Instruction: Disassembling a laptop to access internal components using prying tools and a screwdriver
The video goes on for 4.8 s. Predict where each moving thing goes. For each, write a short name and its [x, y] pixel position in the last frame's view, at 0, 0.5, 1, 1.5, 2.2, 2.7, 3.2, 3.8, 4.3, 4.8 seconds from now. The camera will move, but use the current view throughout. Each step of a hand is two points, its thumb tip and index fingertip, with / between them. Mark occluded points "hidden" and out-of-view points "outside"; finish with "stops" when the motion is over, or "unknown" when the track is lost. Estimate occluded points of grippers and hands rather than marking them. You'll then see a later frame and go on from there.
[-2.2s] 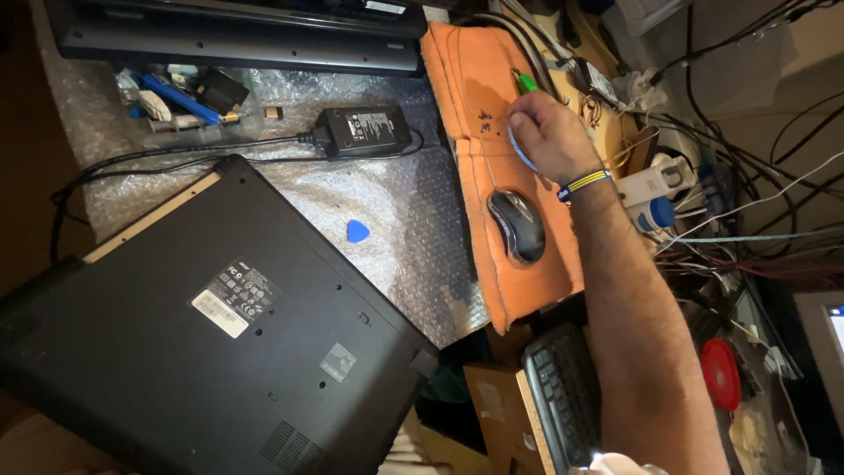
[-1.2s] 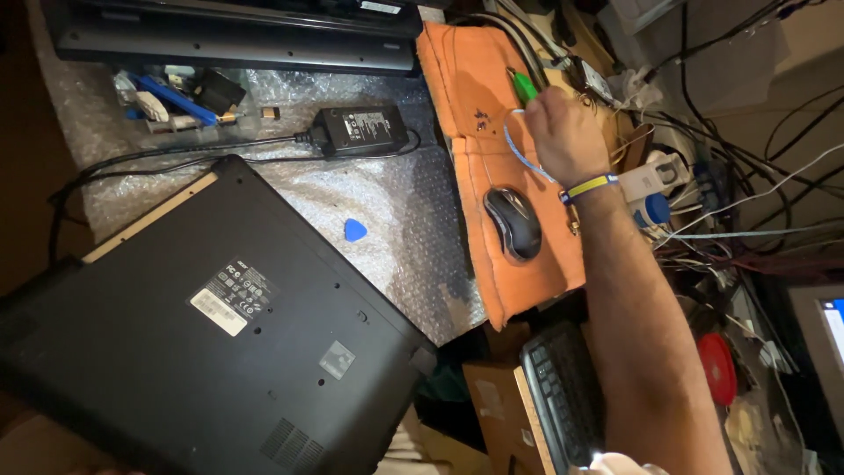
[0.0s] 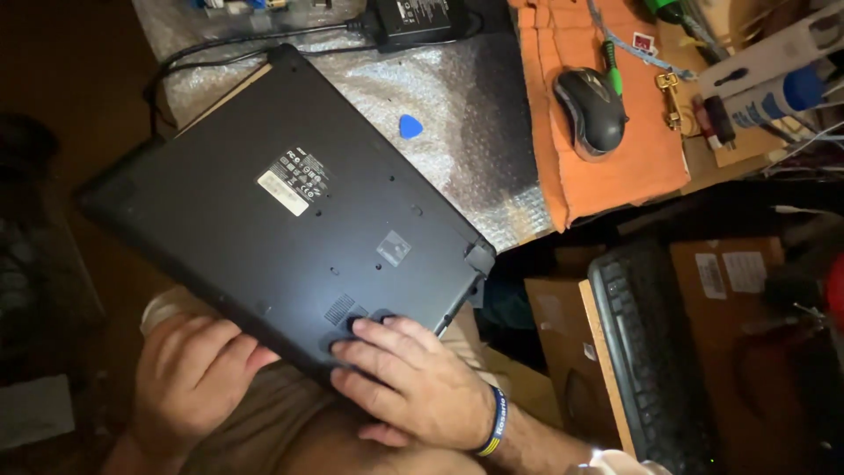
black Acer laptop: [290, 218] [321, 222] [325, 235] [316, 228] [325, 206] [336, 203] [340, 201] [371, 162] [379, 147] [381, 149]
left hand: [274, 348]/[252, 343] [283, 347]/[254, 341] [278, 360]/[245, 349] [296, 349]/[260, 336] [374, 299]/[307, 285] [406, 280]/[328, 286] [409, 275]/[313, 287] [474, 205]/[405, 214] [564, 322]/[544, 251] [570, 309]/[512, 278]
right hand: [354, 431]/[339, 374] [367, 421]/[351, 418] [363, 408]/[363, 382] [383, 414]/[398, 385] [449, 397]/[467, 347] [492, 388]/[509, 339] [502, 387]/[514, 333] [569, 321]/[570, 294] [612, 310]/[605, 273] [618, 331]/[607, 286]

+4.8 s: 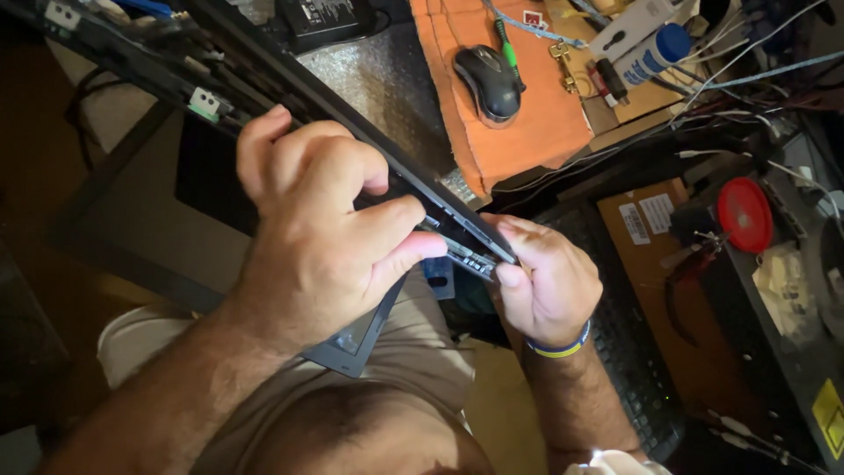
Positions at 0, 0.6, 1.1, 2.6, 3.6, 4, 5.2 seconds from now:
black Acer laptop: [290, 139] [279, 154] [267, 154] [254, 166] [246, 160] [251, 142] [316, 71]
left hand: [457, 248]/[395, 225] [404, 312]/[380, 247] [395, 317]/[371, 263] [351, 315]/[304, 203] [326, 276]/[309, 198] [371, 243]/[320, 152] [401, 182]/[364, 79]
right hand: [510, 266]/[504, 231] [505, 255]/[498, 213] [483, 268]/[484, 226] [446, 244]/[457, 223] [452, 254]/[460, 231] [480, 230]/[492, 213] [526, 144]/[535, 133]

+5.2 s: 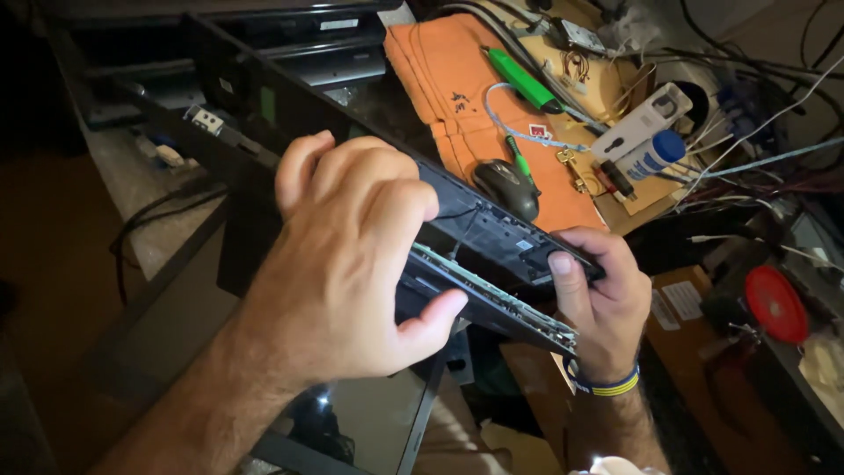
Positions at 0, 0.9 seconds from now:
black Acer laptop: [363, 205] [328, 284]
left hand: [452, 309]/[421, 224] [394, 412]/[374, 333]
right hand: [560, 253]/[565, 241] [508, 371]/[511, 341]

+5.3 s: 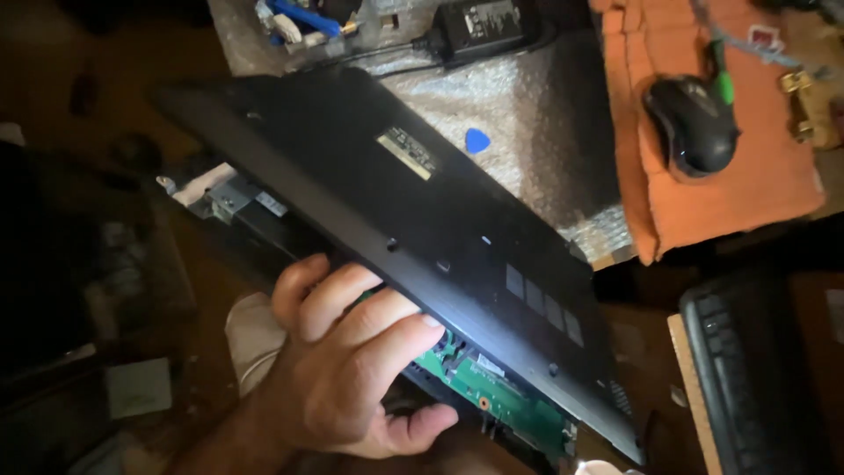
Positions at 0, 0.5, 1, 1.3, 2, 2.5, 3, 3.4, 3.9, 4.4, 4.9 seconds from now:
black Acer laptop: [402, 251] [377, 218] [345, 209] [340, 211] [393, 236] [404, 238] [405, 238] [403, 242] [403, 255] [409, 248] [413, 226]
left hand: [449, 417]/[428, 323] [424, 406]/[423, 307] [368, 395]/[390, 321] [375, 399]/[391, 333] [458, 413]/[445, 365] [450, 396]/[451, 366] [430, 382]/[452, 360] [427, 384]/[441, 367] [319, 352]/[378, 339] [284, 267]/[338, 263] [322, 208]/[374, 219]

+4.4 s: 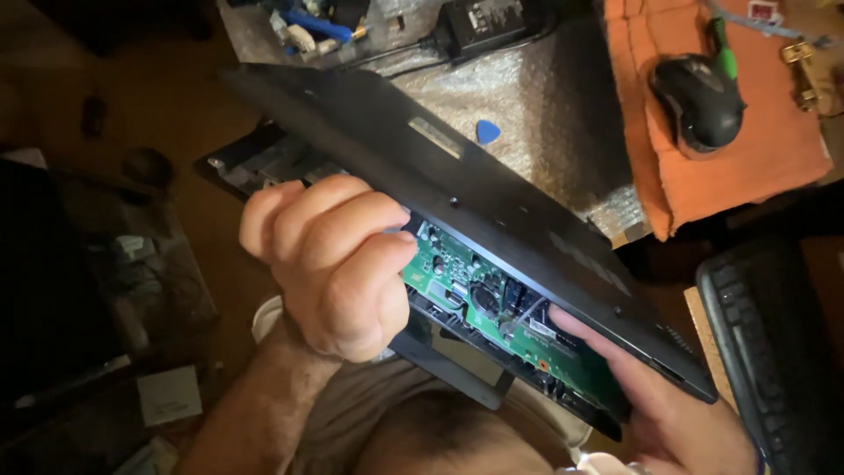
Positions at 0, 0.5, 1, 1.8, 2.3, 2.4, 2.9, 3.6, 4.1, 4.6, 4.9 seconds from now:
black Acer laptop: [455, 231] [455, 211] [467, 195] [451, 207] [415, 247] [411, 248] [390, 240] [410, 243] [436, 238] [427, 234] [429, 235]
left hand: [361, 249]/[403, 245] [392, 195]/[435, 202] [413, 172]/[448, 177] [367, 214]/[383, 208] [370, 358]/[358, 323] [391, 374]/[356, 326] [360, 385]/[338, 338] [342, 356]/[325, 345] [300, 309]/[261, 279] [267, 280]/[217, 241] [258, 273]/[226, 265]
right hand: [593, 448]/[553, 306] [636, 402]/[593, 305] [724, 427]/[647, 340] [601, 298]/[611, 228] [604, 275]/[603, 241] [601, 275]/[603, 245] [596, 275]/[596, 246] [591, 262]/[584, 229] [611, 270]/[612, 262] [615, 279]/[615, 274] [614, 281]/[614, 276]

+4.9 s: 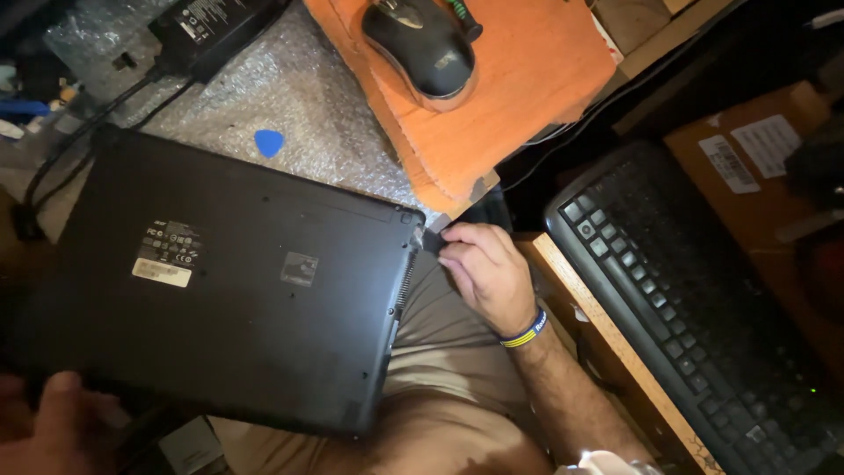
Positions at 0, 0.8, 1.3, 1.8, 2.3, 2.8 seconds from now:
black Acer laptop: [218, 280] [225, 283] [227, 283] [240, 296] [237, 298] [232, 316]
left hand: [60, 375]/[29, 377] [50, 361]/[10, 341] [41, 361]/[9, 340] [66, 355]/[27, 335] [50, 368]/[8, 347] [54, 370]/[22, 347]
right hand: [443, 256]/[444, 250] [400, 286]/[419, 280] [409, 280]/[425, 275] [404, 297]/[420, 283] [411, 296]/[422, 283] [402, 318]/[420, 297]

